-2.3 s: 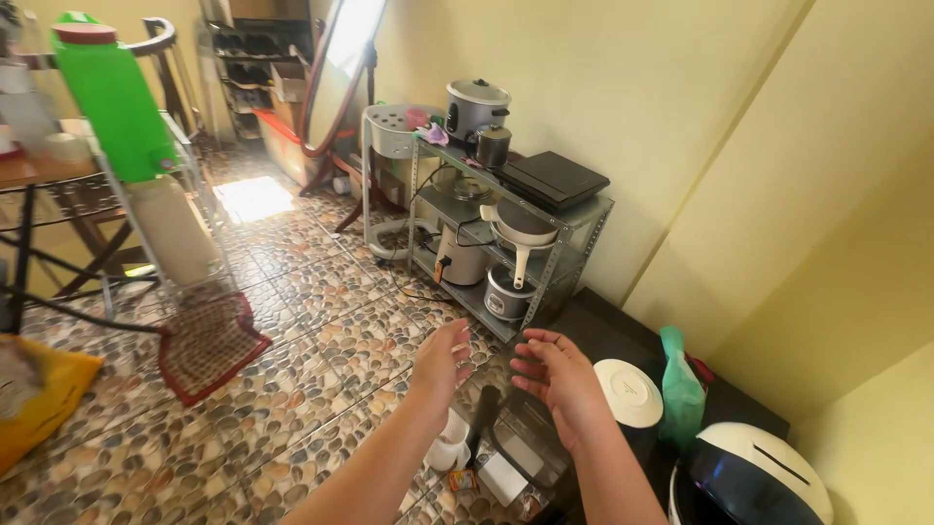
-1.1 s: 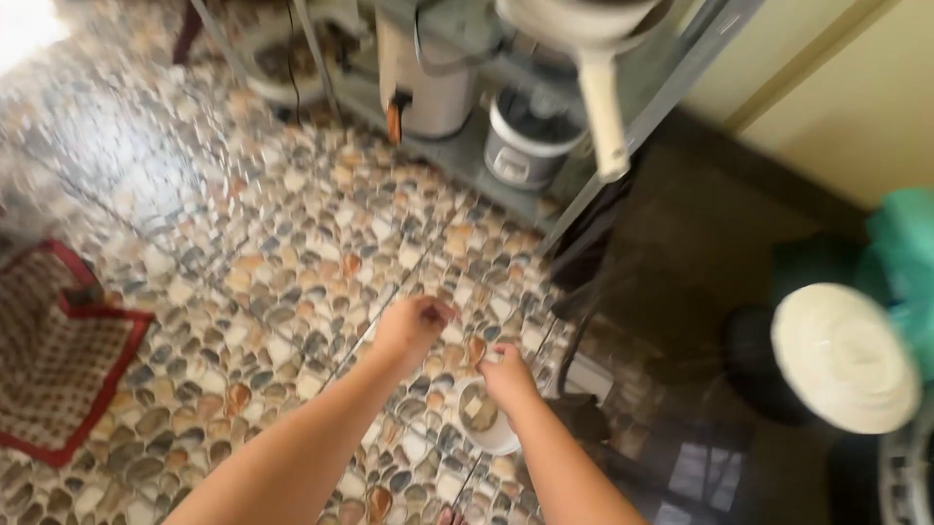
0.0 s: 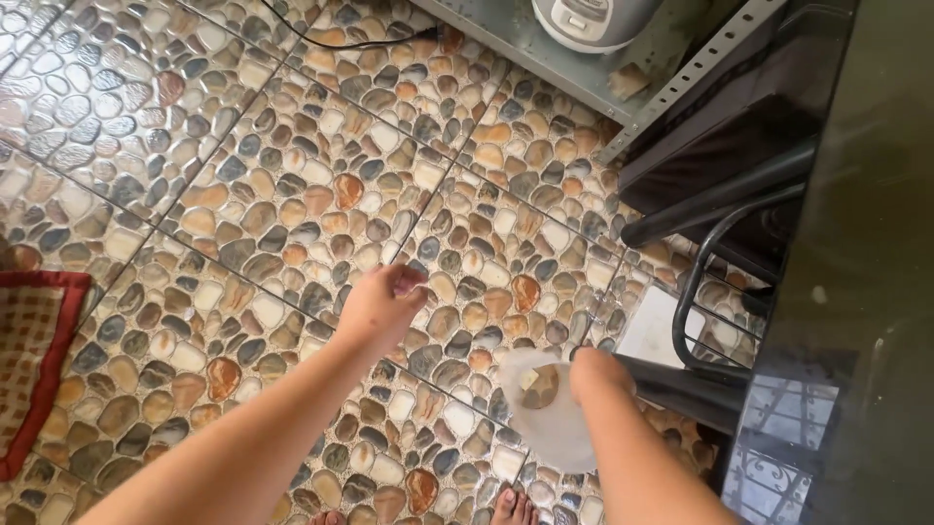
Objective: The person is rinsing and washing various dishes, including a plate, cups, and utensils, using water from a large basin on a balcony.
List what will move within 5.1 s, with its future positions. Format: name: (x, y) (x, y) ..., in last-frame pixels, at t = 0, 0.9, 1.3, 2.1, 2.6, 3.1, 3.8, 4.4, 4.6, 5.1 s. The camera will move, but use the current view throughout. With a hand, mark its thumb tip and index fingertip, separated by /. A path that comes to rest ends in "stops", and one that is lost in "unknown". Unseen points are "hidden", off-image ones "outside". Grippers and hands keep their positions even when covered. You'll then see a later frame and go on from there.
translucent ribbed plastic pitcher: (549, 407) hidden hidden hidden hidden hidden outside outside outside hidden

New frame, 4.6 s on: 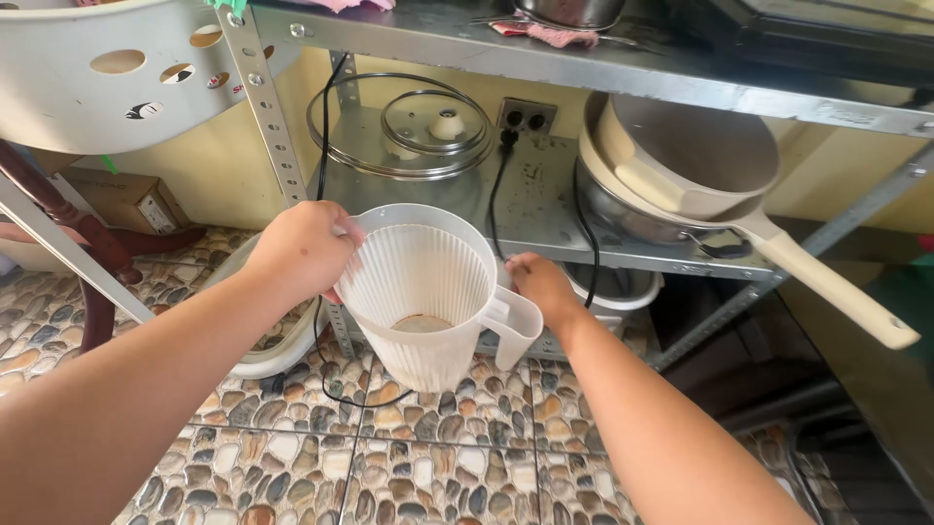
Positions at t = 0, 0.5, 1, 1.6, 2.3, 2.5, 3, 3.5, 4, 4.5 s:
translucent ribbed plastic pitcher: (419, 296) (505, 266) hidden hidden hidden hidden hidden hidden hidden hidden
left hand: (344, 242)/(357, 243) (399, 171)/(419, 163) unknown
right hand: (510, 262)/(507, 267) (662, 227)/(584, 262) unknown

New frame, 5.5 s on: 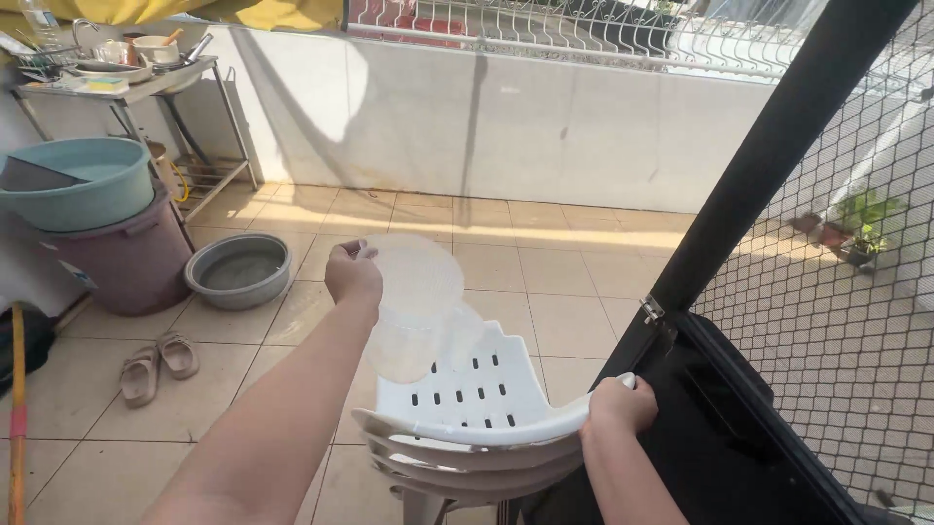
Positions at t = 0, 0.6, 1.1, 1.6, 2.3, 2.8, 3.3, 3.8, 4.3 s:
translucent ribbed plastic pitcher: (410, 303) (330, 199) (319, 145) (304, 114) (309, 113) (321, 86) (291, 80) (246, 61) (218, 60)
stack of white plastic chairs: (474, 416) (402, 297) (381, 246) (363, 226) (307, 211) stops
left hand: (367, 253)/(365, 249) (292, 152)/(286, 151) (284, 106)/(278, 108) (270, 78)/(265, 78) (279, 84)/(273, 85) (287, 69)/(283, 70) (258, 69)/(248, 67) (198, 31)/(198, 38) (176, 29)/(175, 37)
right hand: (611, 389)/(626, 376) (473, 231)/(494, 232) (436, 156)/(449, 157) (412, 125)/(423, 127) (359, 84)/(359, 85) (348, 70)/(344, 72) (318, 63)/(308, 63) (262, 38)/(251, 43) (218, 37)/(212, 41)

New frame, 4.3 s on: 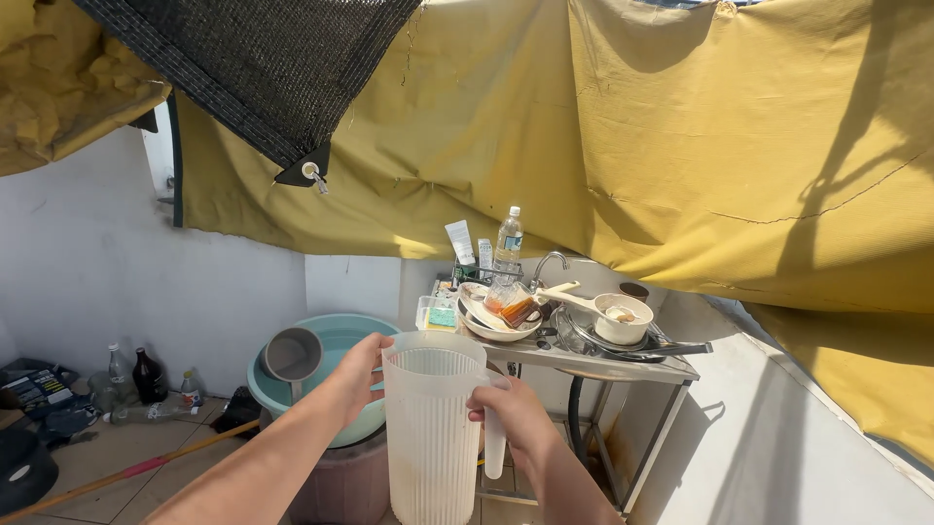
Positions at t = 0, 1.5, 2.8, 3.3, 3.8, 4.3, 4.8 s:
translucent ribbed plastic pitcher: (433, 429) (570, 319) (570, 290) (570, 290) (570, 290) (570, 290) hidden
small clear cup with brown residue: (505, 298) (505, 298) (505, 298) (505, 298) (481, 295) (485, 305) (452, 265)
left hand: (386, 340)/(403, 348) (545, 286)/(539, 296) (421, 325)/(423, 330) (409, 308)/(417, 315) (445, 294)/(450, 300) (457, 289)/(459, 295) (436, 259)/(444, 277)
right hand: (473, 399)/(475, 393) (576, 310)/(591, 300) (457, 333)/(446, 316) (421, 314)/(411, 298) (475, 301)/(477, 277) (497, 317)/(482, 295) (450, 275)/(446, 257)

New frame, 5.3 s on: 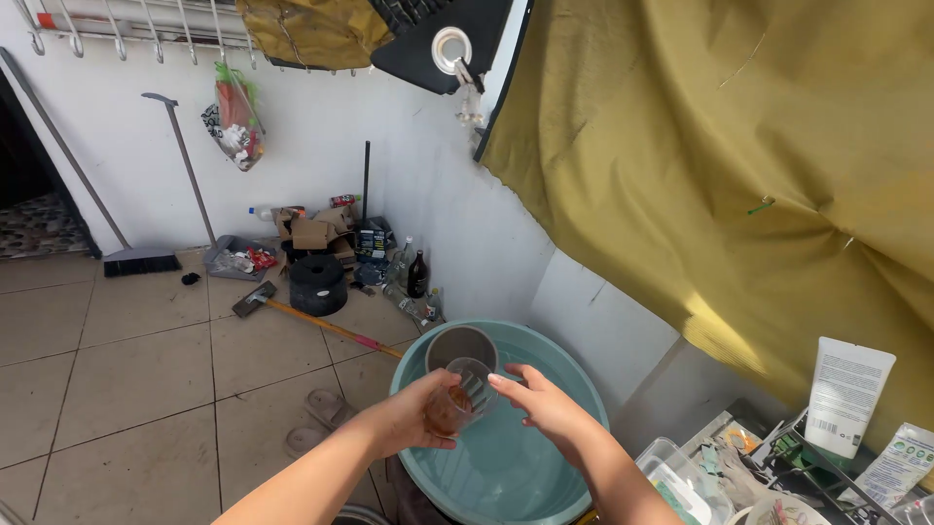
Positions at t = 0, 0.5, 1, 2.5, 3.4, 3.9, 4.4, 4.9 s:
small clear cup with brown residue: (458, 397) (371, 396) (331, 378) (328, 422) (336, 402) (332, 389) (329, 370) (332, 376)
gray plastic water dipper: (461, 351) (461, 351) (458, 350) (440, 401) (472, 438) (432, 399) (414, 372) (552, 428)
left hand: (455, 374)/(468, 398) (361, 385)/(375, 404) (318, 369)/(334, 375) (311, 408)/(328, 411) (318, 386)/(335, 390) (313, 373)/(331, 379) (310, 353)/(333, 362) (319, 359)/(340, 370)
right hand: (492, 384)/(506, 368) (440, 406)/(447, 419) (460, 384)/(462, 398) (462, 471)/(482, 457) (474, 479)/(487, 494) (448, 460)/(455, 461) (427, 457)/(442, 446) (553, 480)/(564, 473)

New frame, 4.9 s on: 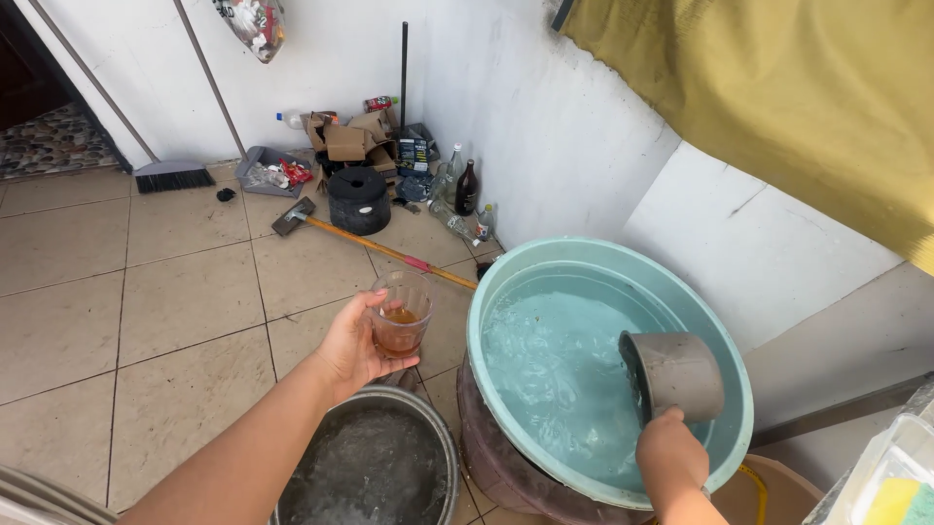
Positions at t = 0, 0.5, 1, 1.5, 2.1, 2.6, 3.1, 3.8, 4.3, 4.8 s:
small clear cup with brown residue: (398, 314) (396, 320) (402, 306) (401, 310) (378, 313) (378, 310) (374, 310) (377, 326) (363, 316) (362, 317)
gray plastic water dipper: (671, 378) (558, 373) (545, 319) (578, 297) (555, 392) (534, 322) (533, 277) (545, 384) (533, 337) (522, 287)
left hand: (379, 290)/(403, 302) (377, 293)/(402, 305) (381, 284)/(405, 296) (381, 286)/(406, 299) (358, 292)/(385, 305) (357, 284)/(387, 299) (352, 285)/(382, 300) (354, 301)/(384, 314) (338, 293)/(372, 308) (338, 293)/(372, 307)
right hand: (662, 434)/(673, 426) (576, 435)/(592, 454) (559, 414)/(585, 412) (583, 393)/(610, 394) (566, 442)/(585, 460) (542, 410)/(556, 416) (546, 388)/(574, 383) (556, 432)/(571, 447) (538, 433)/(556, 431) (530, 400)/(552, 398)

